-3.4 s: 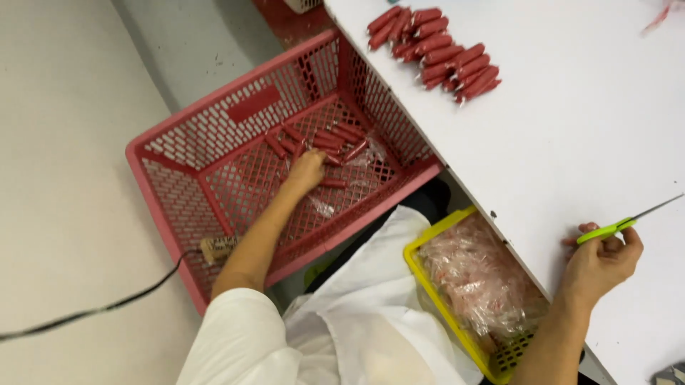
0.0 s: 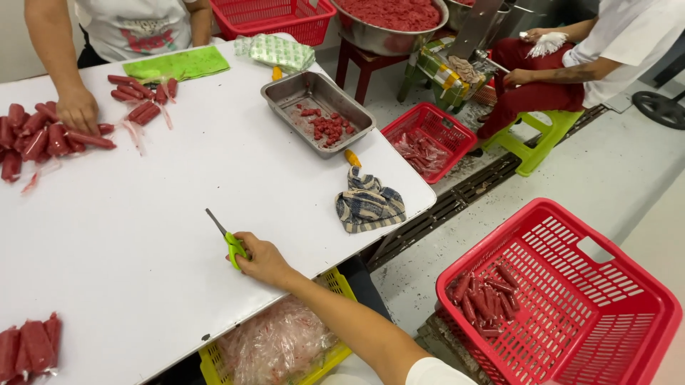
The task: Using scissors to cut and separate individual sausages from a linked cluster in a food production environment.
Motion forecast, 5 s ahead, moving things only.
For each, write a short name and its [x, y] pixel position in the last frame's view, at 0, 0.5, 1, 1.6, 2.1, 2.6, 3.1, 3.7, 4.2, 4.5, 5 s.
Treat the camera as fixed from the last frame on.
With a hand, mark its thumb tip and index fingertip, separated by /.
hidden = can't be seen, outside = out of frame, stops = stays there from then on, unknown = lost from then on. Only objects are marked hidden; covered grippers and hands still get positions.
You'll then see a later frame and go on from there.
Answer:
green-handled scissors: [229, 240] [230, 240] [230, 238] [314, 341] [319, 357] [322, 366] [327, 366] [324, 365] [328, 362] [318, 362] [311, 352]
bunch of red wrapped sausages: hidden hidden hidden [240, 354] [262, 355] [264, 365] [265, 365] [271, 363] [274, 363] [274, 365] [268, 352]
right hand: [236, 259]/[232, 239] [236, 259]/[232, 239] [236, 258]/[232, 237] [316, 362]/[303, 330] [327, 375]/[310, 352] [333, 384]/[314, 364] outside/[318, 365] [334, 383]/[315, 360] [337, 383]/[323, 361] [325, 383]/[311, 358] [319, 372]/[304, 346]

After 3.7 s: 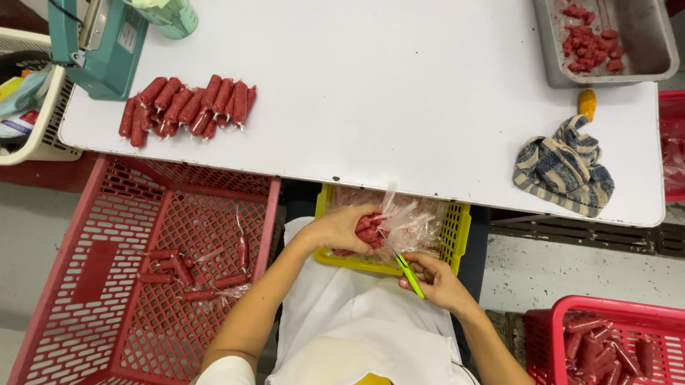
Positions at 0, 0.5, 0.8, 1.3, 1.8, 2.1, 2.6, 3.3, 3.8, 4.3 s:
green-handled scissors: [404, 265] [406, 266] [399, 259] [400, 248] [404, 251] [403, 248] [404, 254] stops
bunch of red wrapped sausages: [369, 231] [372, 233] [371, 234] [375, 222] [377, 220] [377, 224] [376, 224] [376, 220] [365, 219] [357, 218]
left hand: [374, 258]/[385, 216] [373, 256]/[387, 216] [371, 256]/[386, 216] [376, 247]/[393, 205] [374, 243]/[391, 203] [374, 248]/[390, 205] [377, 252]/[390, 207] [381, 247]/[400, 211] unknown
right hand: [402, 283]/[399, 256] [403, 285]/[402, 262] [395, 278]/[395, 252] [396, 267]/[397, 239] [397, 268]/[399, 246] [399, 267]/[399, 245] stops

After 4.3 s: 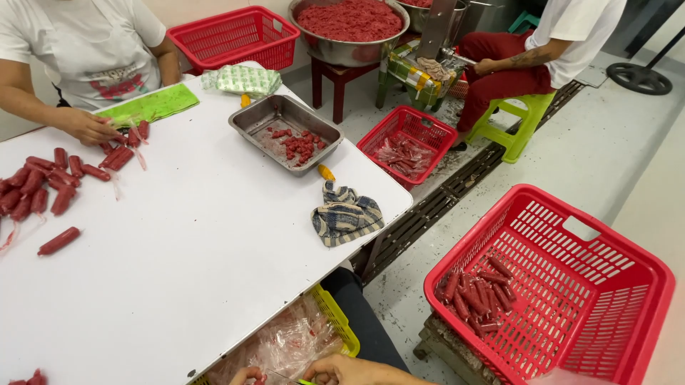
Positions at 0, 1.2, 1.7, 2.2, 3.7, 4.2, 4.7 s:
green-handled scissors: [301, 381] [292, 354] [308, 361] hidden [315, 314] [301, 369] [312, 382]
bunch of red wrapped sausages: [257, 380] [236, 381] outside outside [236, 381] outside outside
left hand: [264, 377]/[262, 378] outside/[253, 346] outside/[246, 366] outside outside/[247, 340] outside/[250, 360] outside/[255, 362]
right hand: outside/[300, 384] [296, 373]/[282, 348] [310, 379]/[298, 356] unknown

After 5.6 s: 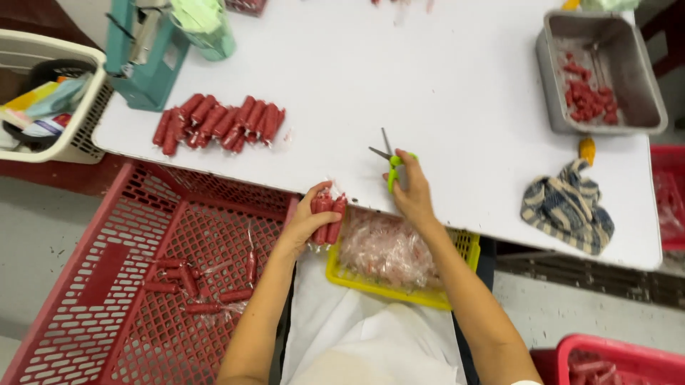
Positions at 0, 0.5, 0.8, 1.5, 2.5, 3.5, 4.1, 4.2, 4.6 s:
green-handled scissors: [392, 161] [314, 169] [277, 144] [379, 223] [401, 252] [408, 156] stops
bunch of red wrapped sausages: [326, 217] [290, 222] [254, 209] [227, 110] [223, 105] stops
bunch of red wrapped sausages: [219, 291] [219, 291] [219, 291] hidden hidden [229, 285] [245, 279] stops
left hand: [342, 218]/[333, 184] [297, 211]/[293, 189] [256, 193]/[245, 178] [251, 105]/[221, 80] [359, 188]/[359, 176] [193, 292]/[196, 283] [240, 270]/[238, 267] [245, 289]/[244, 276] [236, 288]/[236, 279]
right hand: [383, 174]/[396, 150] [323, 169]/[309, 160] [294, 152]/[275, 137] [384, 224]/[372, 212] [418, 265]/[406, 246] [402, 169]/[405, 155] stops

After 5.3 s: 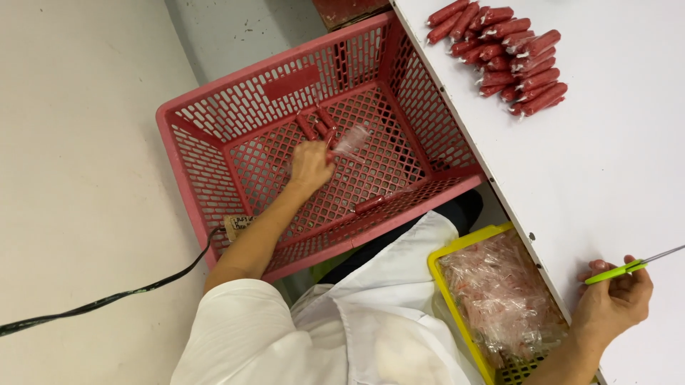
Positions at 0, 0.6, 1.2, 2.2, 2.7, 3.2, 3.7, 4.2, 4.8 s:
green-handled scissors: [632, 266] [634, 266] [644, 286] [485, 349] [478, 339] [479, 338] [470, 340] [479, 331] [497, 340]
bunch of red wrapped sausages: [326, 155] [356, 170] [339, 125] [506, 294] [497, 291] [507, 316] [508, 263] [518, 275] [509, 273]
left hand: [332, 166]/[326, 159] [357, 181]/[366, 167] [347, 142]/[334, 117] [489, 304]/[545, 285] [481, 274]/[545, 284] [510, 296]/[558, 310] [524, 267]/[520, 248] [534, 275]/[531, 263] [526, 277]/[525, 261]
right hand: [606, 269]/[627, 262] [607, 269]/[629, 262] [612, 275]/[639, 274] [467, 356]/[487, 341] [460, 346]/[482, 329] [461, 344]/[483, 329] [451, 349]/[477, 330] [460, 334]/[488, 322] [478, 341]/[493, 328]

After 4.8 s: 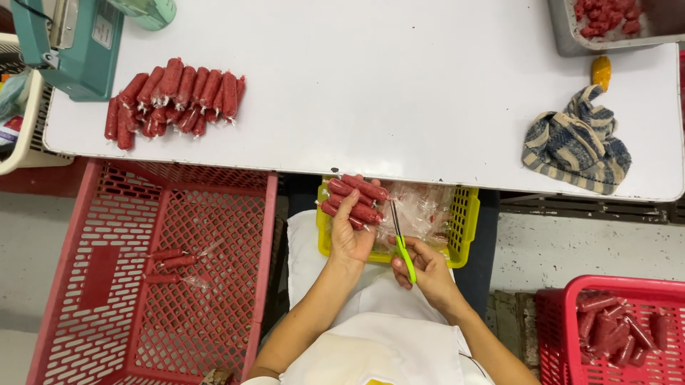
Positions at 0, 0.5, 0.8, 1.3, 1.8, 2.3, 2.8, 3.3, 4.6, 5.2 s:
green-handled scissors: [400, 245] [407, 249] [410, 248] [409, 247] [409, 241] [388, 230] [370, 231] [372, 228] [398, 250] [404, 255]
bunch of red wrapped sausages: [354, 201] [359, 206] [362, 206] [340, 192] [264, 92] [265, 98] stops
small bunch of red wrapped sausages: [169, 265] [169, 265] [169, 265] [169, 265] [169, 265] [169, 265] [162, 264] [161, 257] [351, 226] [365, 231]
left hand: [360, 193]/[356, 180] [362, 196]/[364, 184] [364, 196]/[366, 186] [348, 185]/[338, 173] [297, 109]/[269, 78] [167, 208]/[167, 200] [187, 266]/[183, 248] [181, 241]/[157, 237] [365, 241]/[368, 211] [374, 248]/[384, 211]
right hand: [392, 262]/[391, 241] [408, 263]/[393, 251] [412, 261]/[396, 249] [408, 261]/[395, 249] [403, 252]/[396, 241] [385, 244]/[380, 234] [366, 244]/[363, 235] [369, 244]/[365, 232] [391, 268]/[393, 237] [400, 275]/[401, 244]

